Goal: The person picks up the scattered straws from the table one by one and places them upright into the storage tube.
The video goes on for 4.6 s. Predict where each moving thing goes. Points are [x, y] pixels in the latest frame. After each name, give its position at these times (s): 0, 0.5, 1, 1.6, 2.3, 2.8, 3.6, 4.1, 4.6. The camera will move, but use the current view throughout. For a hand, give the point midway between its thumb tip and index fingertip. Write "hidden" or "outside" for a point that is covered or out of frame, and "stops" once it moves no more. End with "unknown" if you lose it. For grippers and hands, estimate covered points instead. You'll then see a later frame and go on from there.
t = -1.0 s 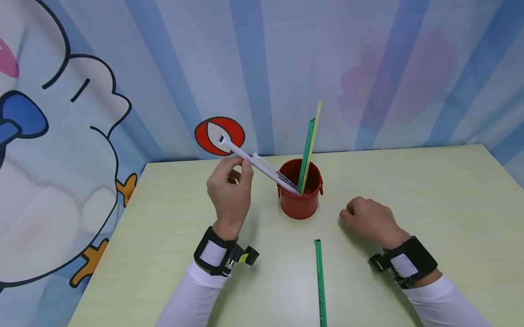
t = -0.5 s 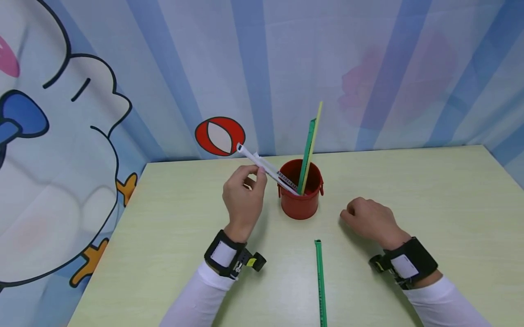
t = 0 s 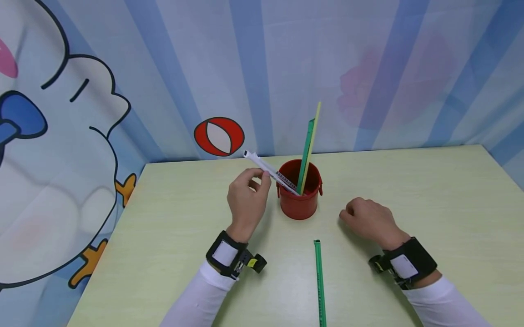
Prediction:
green wrapped straw: [320, 284] [320, 284] [320, 284] [320, 284] [320, 284] [320, 284] [322, 284] [325, 282] [328, 273]
left hand: [266, 171] [264, 177] [267, 205] [265, 218] stops
right hand: [342, 214] [342, 214] [341, 215] [341, 215] [328, 224] [316, 254] [314, 255] [315, 253] [320, 242]

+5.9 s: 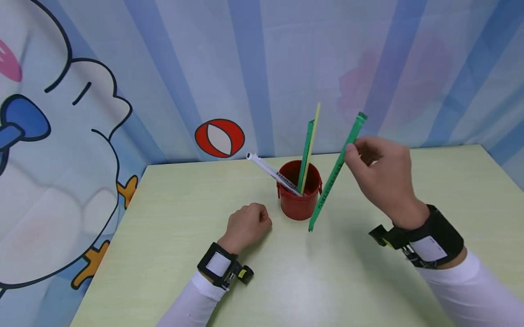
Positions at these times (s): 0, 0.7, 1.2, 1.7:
green wrapped straw: [335, 174] [349, 139] [330, 154] [320, 165]
right hand: [342, 152] [359, 129] [337, 141] [324, 152]

